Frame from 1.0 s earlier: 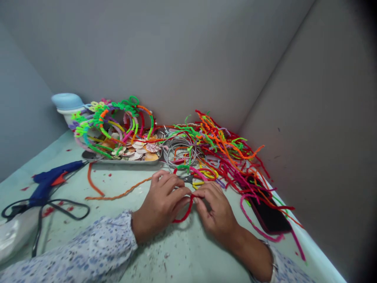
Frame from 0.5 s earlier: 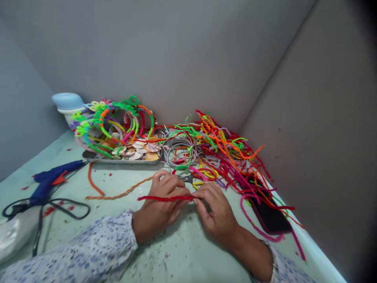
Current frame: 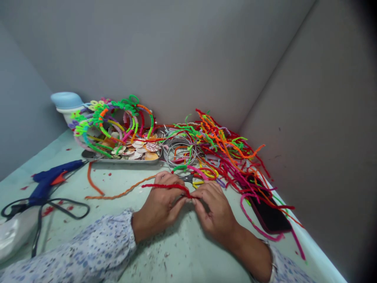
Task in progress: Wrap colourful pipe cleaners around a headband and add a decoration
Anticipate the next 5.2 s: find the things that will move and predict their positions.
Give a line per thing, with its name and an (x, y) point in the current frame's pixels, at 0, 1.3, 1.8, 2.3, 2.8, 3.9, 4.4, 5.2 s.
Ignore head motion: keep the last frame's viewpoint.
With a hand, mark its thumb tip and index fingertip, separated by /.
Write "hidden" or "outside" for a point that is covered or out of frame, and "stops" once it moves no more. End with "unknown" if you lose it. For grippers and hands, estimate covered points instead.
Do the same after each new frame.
left hand: (188, 196)/(189, 199) (189, 196)/(186, 202) (189, 194)/(183, 203) (189, 194)/(184, 203) (188, 192)/(188, 195) (189, 195)/(193, 195) (189, 195)/(193, 196) (188, 194)/(193, 193)

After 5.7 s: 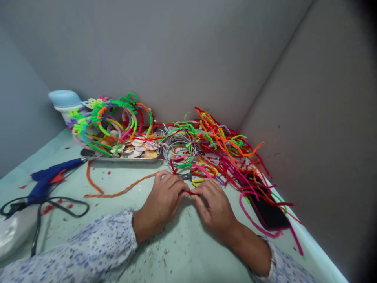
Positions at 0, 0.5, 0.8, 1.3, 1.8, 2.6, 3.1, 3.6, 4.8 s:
headband wrapped with red pipe cleaner: (190, 192) (190, 193) (190, 192) (189, 193) (189, 194) (188, 195) (191, 194) (196, 187) (195, 194)
left hand: (187, 191)/(189, 194) (187, 192)/(188, 196) (188, 192)/(189, 195) (188, 193)/(188, 197) (187, 194)/(187, 199) (188, 194)/(186, 201) (184, 187)/(184, 183) (177, 189)/(189, 184) (179, 184)/(180, 176)
right hand: (196, 196)/(192, 195) (196, 196)/(192, 196) (196, 196)/(192, 196) (195, 196)/(192, 196) (195, 197)/(191, 196) (195, 197)/(191, 197) (197, 195)/(193, 193) (207, 186)/(204, 184) (205, 190)/(202, 189)

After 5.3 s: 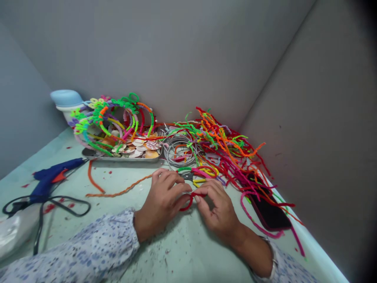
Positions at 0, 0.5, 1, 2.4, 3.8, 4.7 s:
headband wrapped with red pipe cleaner: (192, 197) (192, 198) (191, 200) (187, 198) (187, 192) (187, 186)
left hand: (190, 194)/(191, 191) (190, 195)/(192, 194) (191, 195)/(192, 195) (187, 198)/(192, 199) (189, 195)/(190, 196) (187, 186)/(189, 192)
right hand: (199, 197)/(195, 196) (199, 198)/(195, 197) (198, 198)/(195, 196) (197, 199)/(193, 198) (198, 195)/(194, 193) (204, 190)/(204, 180)

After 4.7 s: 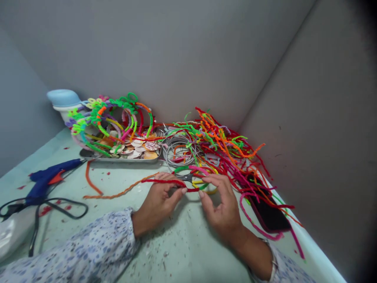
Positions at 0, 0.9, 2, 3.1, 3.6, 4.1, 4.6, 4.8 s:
right hand: (203, 192)/(203, 181) (197, 191)/(195, 187) (191, 196)/(190, 194) (195, 196)/(194, 195) stops

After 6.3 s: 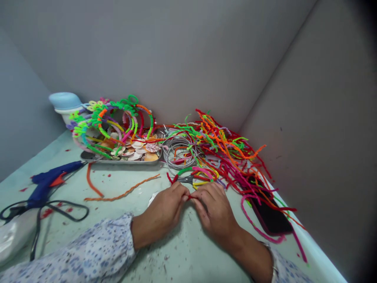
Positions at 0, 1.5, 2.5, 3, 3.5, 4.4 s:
left hand: (184, 196)/(188, 202) (182, 198)/(183, 172) (176, 184)/(181, 183) (183, 197)/(192, 196) (191, 198)/(193, 197) (187, 202)/(194, 199)
right hand: (195, 199)/(191, 199) (203, 192)/(200, 190) (214, 189)/(211, 185) (205, 195)/(201, 193) (201, 200)/(196, 198) (199, 201)/(195, 199)

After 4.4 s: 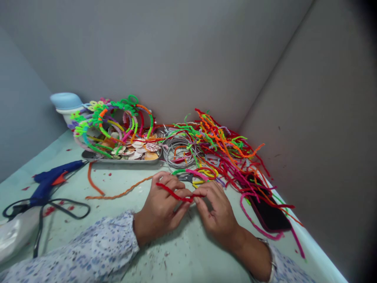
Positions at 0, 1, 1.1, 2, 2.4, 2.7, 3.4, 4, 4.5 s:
headband wrapped with red pipe cleaner: (189, 200) (188, 191) (188, 191) (188, 190) (187, 190) (189, 189) (191, 191) stops
left hand: (187, 200)/(193, 196) (188, 195)/(185, 202) (188, 194)/(185, 201) (189, 194)/(186, 200) (189, 194)/(186, 203) (189, 193)/(189, 198) (189, 195)/(188, 194) (188, 195)/(195, 195) (189, 194)/(194, 194)

